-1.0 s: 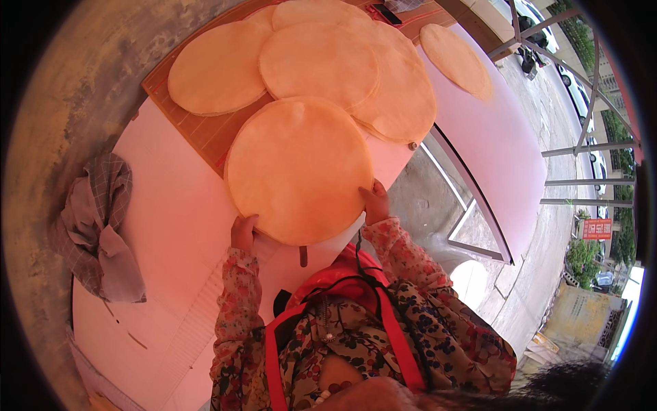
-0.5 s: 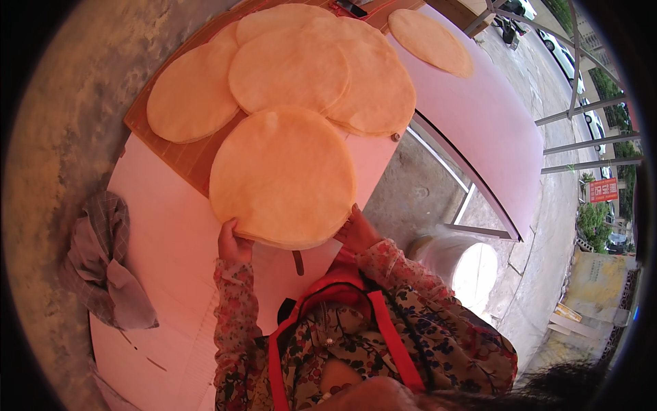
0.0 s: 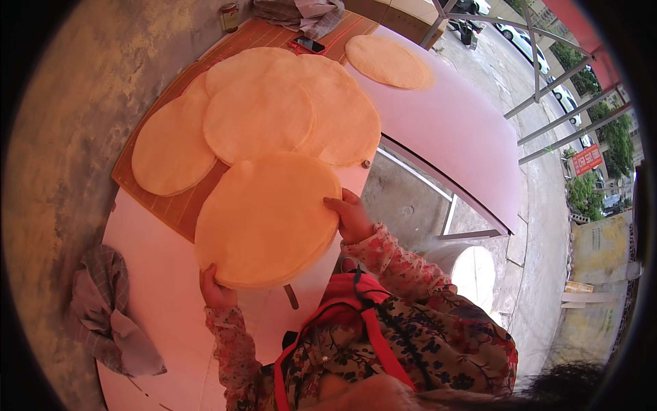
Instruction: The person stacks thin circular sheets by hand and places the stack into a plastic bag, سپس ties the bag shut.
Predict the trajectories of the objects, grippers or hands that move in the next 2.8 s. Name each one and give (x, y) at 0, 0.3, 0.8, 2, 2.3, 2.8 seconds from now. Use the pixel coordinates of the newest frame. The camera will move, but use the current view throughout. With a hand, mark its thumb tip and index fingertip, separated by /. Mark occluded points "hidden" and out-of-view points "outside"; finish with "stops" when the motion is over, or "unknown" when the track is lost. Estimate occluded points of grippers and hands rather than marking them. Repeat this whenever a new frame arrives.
stack of thin round pancake sheets: (267, 219) (326, 155) (450, 74) (439, 129) stops
left hand: (210, 266)/(213, 251) (239, 174)/(240, 154) (419, 86)/(413, 76) (385, 126)/(378, 126) (400, 217)/(400, 219) (445, 281)/(442, 281)
right hand: (328, 198)/(320, 192) (391, 118)/(380, 118) (487, 105)/(483, 99) (397, 329)/(396, 328) (397, 356)/(395, 355) (475, 352)/(472, 351)

